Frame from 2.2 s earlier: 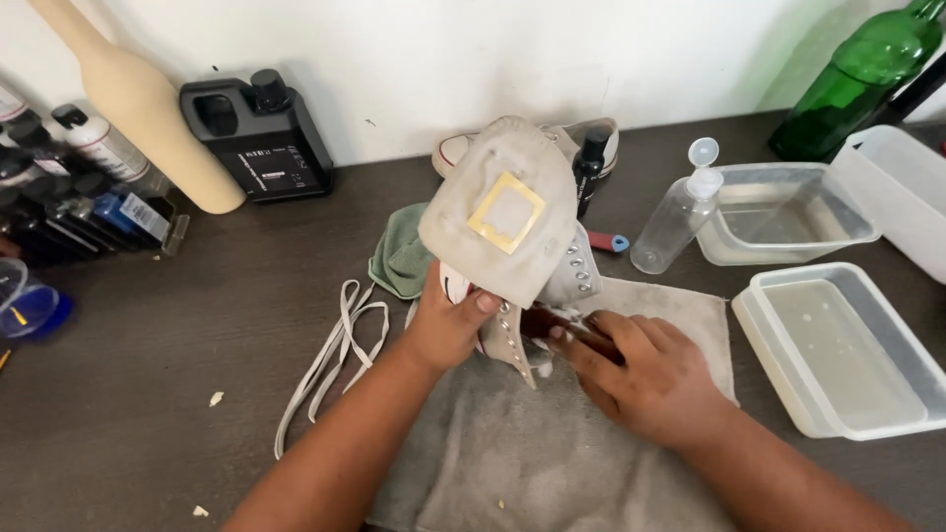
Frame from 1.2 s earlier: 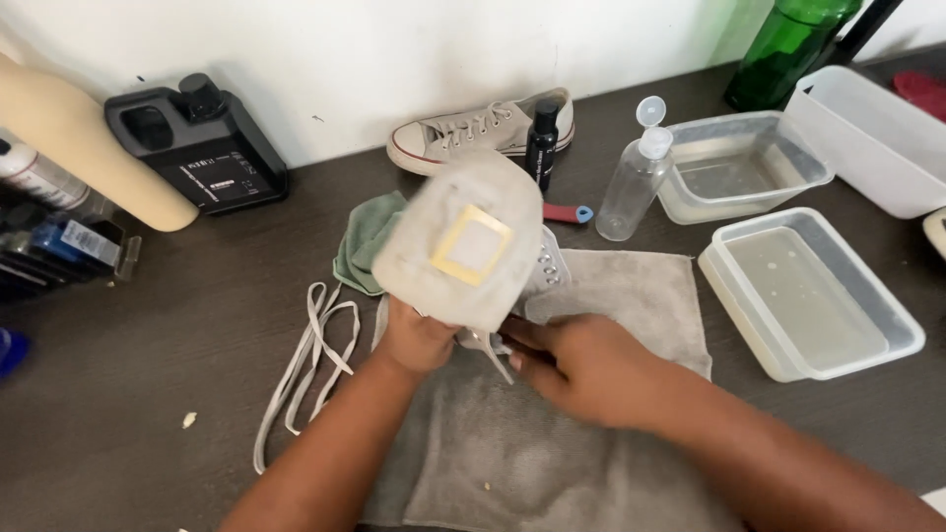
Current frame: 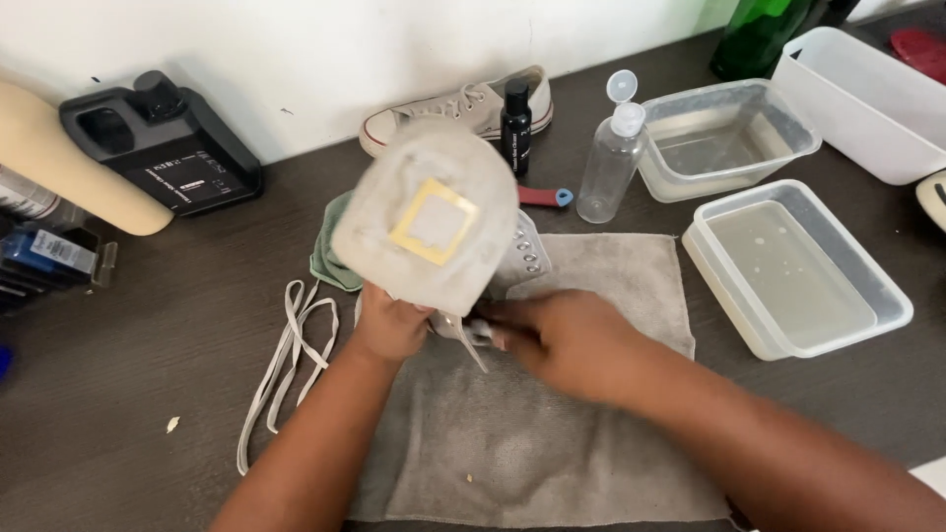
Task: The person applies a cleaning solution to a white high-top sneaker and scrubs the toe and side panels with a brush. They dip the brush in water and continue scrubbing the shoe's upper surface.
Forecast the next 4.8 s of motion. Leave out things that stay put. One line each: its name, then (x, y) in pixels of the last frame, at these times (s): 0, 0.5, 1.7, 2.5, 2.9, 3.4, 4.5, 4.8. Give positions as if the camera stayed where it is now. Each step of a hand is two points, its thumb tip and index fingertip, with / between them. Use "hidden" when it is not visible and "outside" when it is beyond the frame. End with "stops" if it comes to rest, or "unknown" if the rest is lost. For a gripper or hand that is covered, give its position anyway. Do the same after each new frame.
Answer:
unlaced white canvas sneaker: (440, 245) (456, 238) (423, 237) (428, 235) (485, 256) (426, 236) (482, 250) (441, 243)
brown wooden scrub brush: (500, 321) (502, 321) (502, 298) (505, 296) (522, 328) (501, 294) (533, 338) (520, 292)
left hand: (451, 288)/(440, 230) (454, 294)/(440, 213) (418, 291)/(417, 237) (425, 288)/(419, 233) (446, 286)/(438, 230) (439, 298)/(428, 247) (467, 318)/(471, 200) (474, 319)/(475, 208)
right hand: (496, 333)/(482, 310) (497, 339)/(496, 317) (513, 318)/(512, 309) (514, 326)/(517, 310) (502, 334)/(526, 336) (510, 323)/(507, 300) (513, 312)/(512, 335) (522, 316)/(508, 289)

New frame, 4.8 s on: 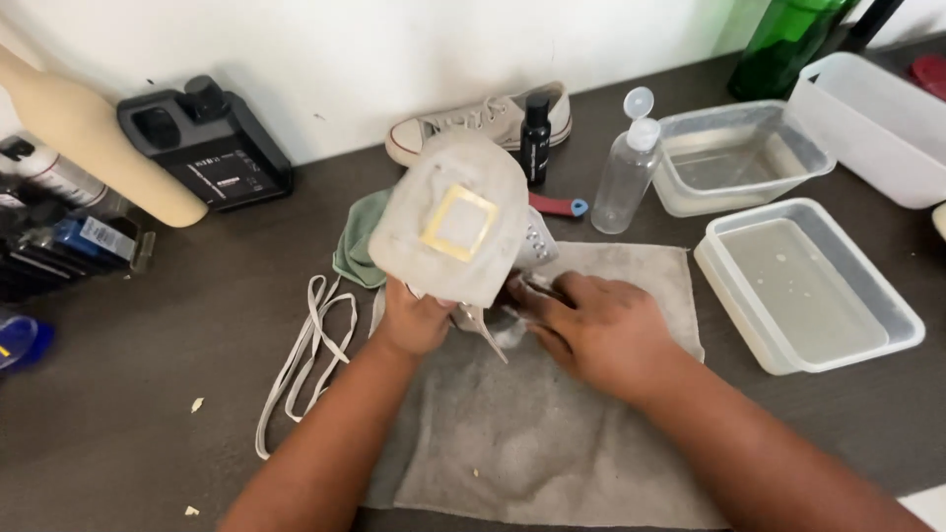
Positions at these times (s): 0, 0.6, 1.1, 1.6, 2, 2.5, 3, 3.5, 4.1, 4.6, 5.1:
unlaced white canvas sneaker: (461, 244) (460, 246) (504, 259) (481, 228) (466, 235) (517, 271) (364, 208) (409, 230) (361, 224) (413, 221) (421, 217)
brown wooden scrub brush: (532, 296) (531, 309) (549, 340) (519, 307) (534, 301) (544, 291) (552, 283) (573, 252) (574, 248) (581, 236) (591, 234)
left hand: (489, 315)/(494, 212) (497, 283)/(492, 206) (481, 318)/(492, 215) (468, 282)/(449, 220) (459, 285)/(451, 207) (500, 329)/(493, 222) (409, 277)/(406, 227) (378, 326)/(378, 283) (375, 291)/(379, 241) (381, 281)/(387, 229) (404, 273)/(404, 225)
right hand: (533, 319)/(521, 292) (526, 325)/(521, 287) (530, 311)/(523, 336) (508, 332)/(510, 312) (524, 320)/(513, 278) (535, 306)/(516, 299) (562, 275)/(556, 279) (565, 276)/(592, 247) (571, 265)/(590, 238) (580, 247)/(592, 224) (595, 243)/(604, 217)

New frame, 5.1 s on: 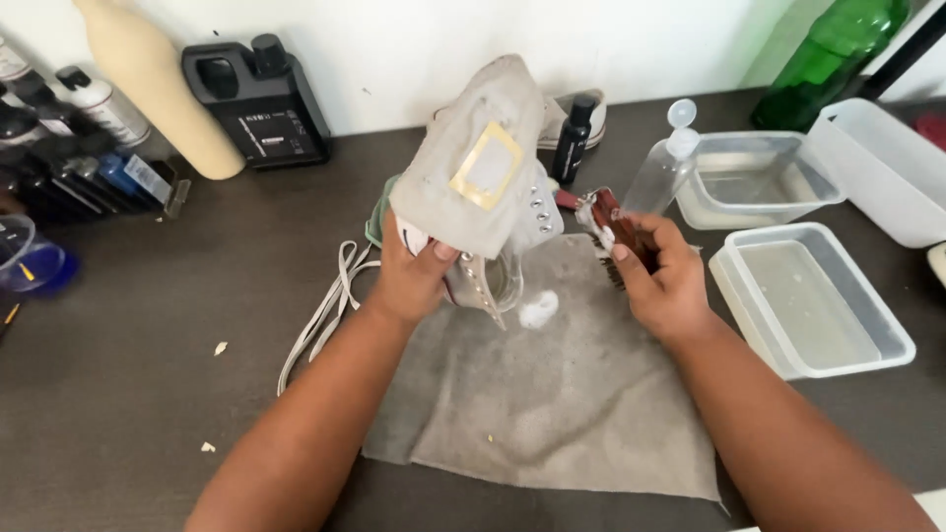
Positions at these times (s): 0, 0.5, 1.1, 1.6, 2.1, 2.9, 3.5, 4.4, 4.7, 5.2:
unlaced white canvas sneaker: (480, 192) (493, 198) (505, 208) (528, 214) (514, 202) (537, 208) (522, 192) (537, 213) (518, 197) (542, 216)
brown wooden scrub brush: (618, 236) (636, 245) (542, 290) (550, 318) (540, 301) (554, 313) (538, 301) (560, 322) (543, 282) (555, 315)
left hand: (460, 240)/(460, 199) (469, 239)/(474, 195) (486, 244)/(495, 206) (502, 266)/(507, 200) (488, 252)/(494, 213) (513, 255)/(516, 202) (490, 242)/(496, 204) (516, 256)/(516, 199) (482, 243)/(493, 204) (518, 258)/(522, 197)
right hand: (621, 245)/(631, 222) (664, 254)/(658, 216) (544, 298)/(528, 285) (530, 308)/(545, 325) (531, 331)/(530, 313) (537, 327)/(533, 316) (528, 317)/(525, 305) (544, 294)/(545, 299) (545, 302)/(537, 291) (533, 300)/(546, 326)

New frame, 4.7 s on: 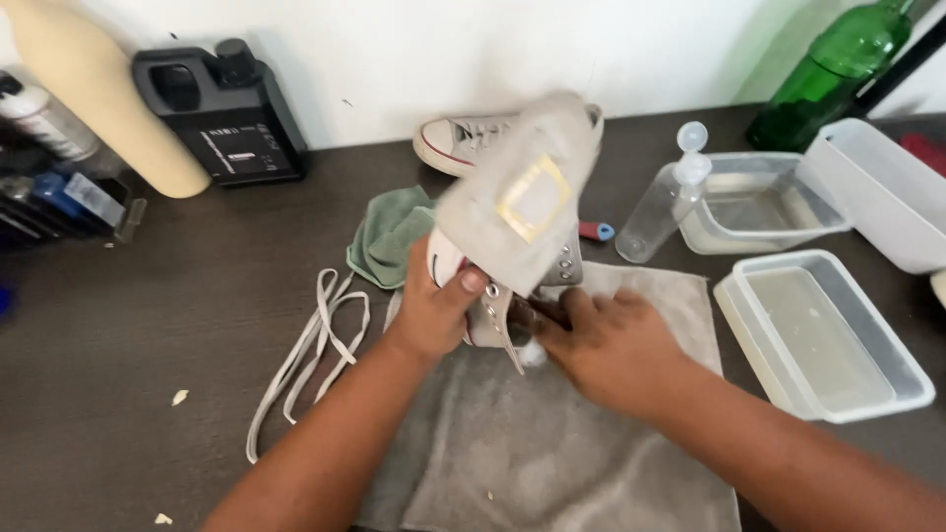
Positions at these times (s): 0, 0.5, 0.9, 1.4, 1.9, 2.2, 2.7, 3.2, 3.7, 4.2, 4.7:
unlaced white canvas sneaker: (517, 222) (548, 248) (554, 246) (523, 225) (558, 259) (528, 236) (521, 228) (532, 233) (536, 234) (494, 231) (538, 252)
brown wooden scrub brush: (544, 313) (556, 347) (557, 340) (546, 311) (562, 355) (542, 315) (539, 305) (552, 349) (542, 329) (532, 312) (547, 340)
left hand: (479, 273)/(489, 227) (524, 297)/(525, 225) (529, 299)/(527, 227) (498, 263)/(508, 207) (530, 299)/(532, 226) (508, 274)/(523, 215) (491, 253)/(501, 220) (495, 260)/(502, 229) (514, 275)/(513, 228) (460, 248)/(471, 201) (507, 294)/(513, 218)
right hand: (548, 335)/(538, 322) (533, 332)/(547, 357) (532, 358)/(554, 351) (551, 330)/(547, 323) (546, 332)/(556, 338) (539, 347)/(537, 331) (536, 341)/(526, 312) (528, 329)/(525, 322) (526, 350)/(530, 339) (553, 321)/(514, 303) (535, 340)/(550, 322)

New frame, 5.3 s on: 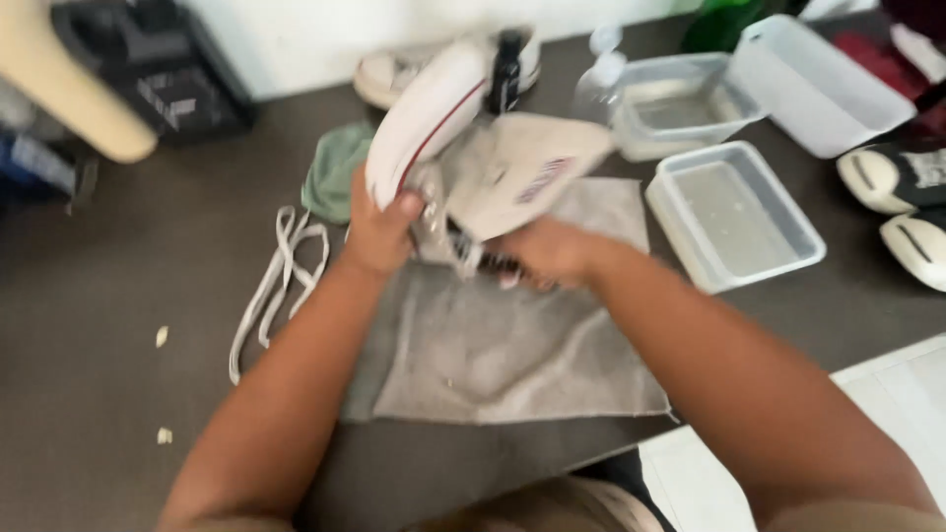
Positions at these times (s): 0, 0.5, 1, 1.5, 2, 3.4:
unlaced white canvas sneaker: (458, 155) (491, 164) (460, 146) (468, 164) (411, 157) (312, 85)
brown wooden scrub brush: (500, 263) (495, 244) (465, 238) (479, 256) hidden (509, 239)
green microfiber cloth: (336, 173) (336, 173) (336, 173) (336, 173) (336, 173) (496, 141)
left hand: (415, 196)/(412, 152) (459, 200)/(454, 138) (408, 180)/(429, 143) (428, 195)/(428, 141) (383, 191)/(361, 108) (232, 114)/(274, 62)
right hand: (472, 258)/(484, 257) (476, 265)/(475, 243) (465, 236)/(443, 175) (539, 218)/(542, 222) (540, 218)/(550, 213) (580, 145)/(591, 85)

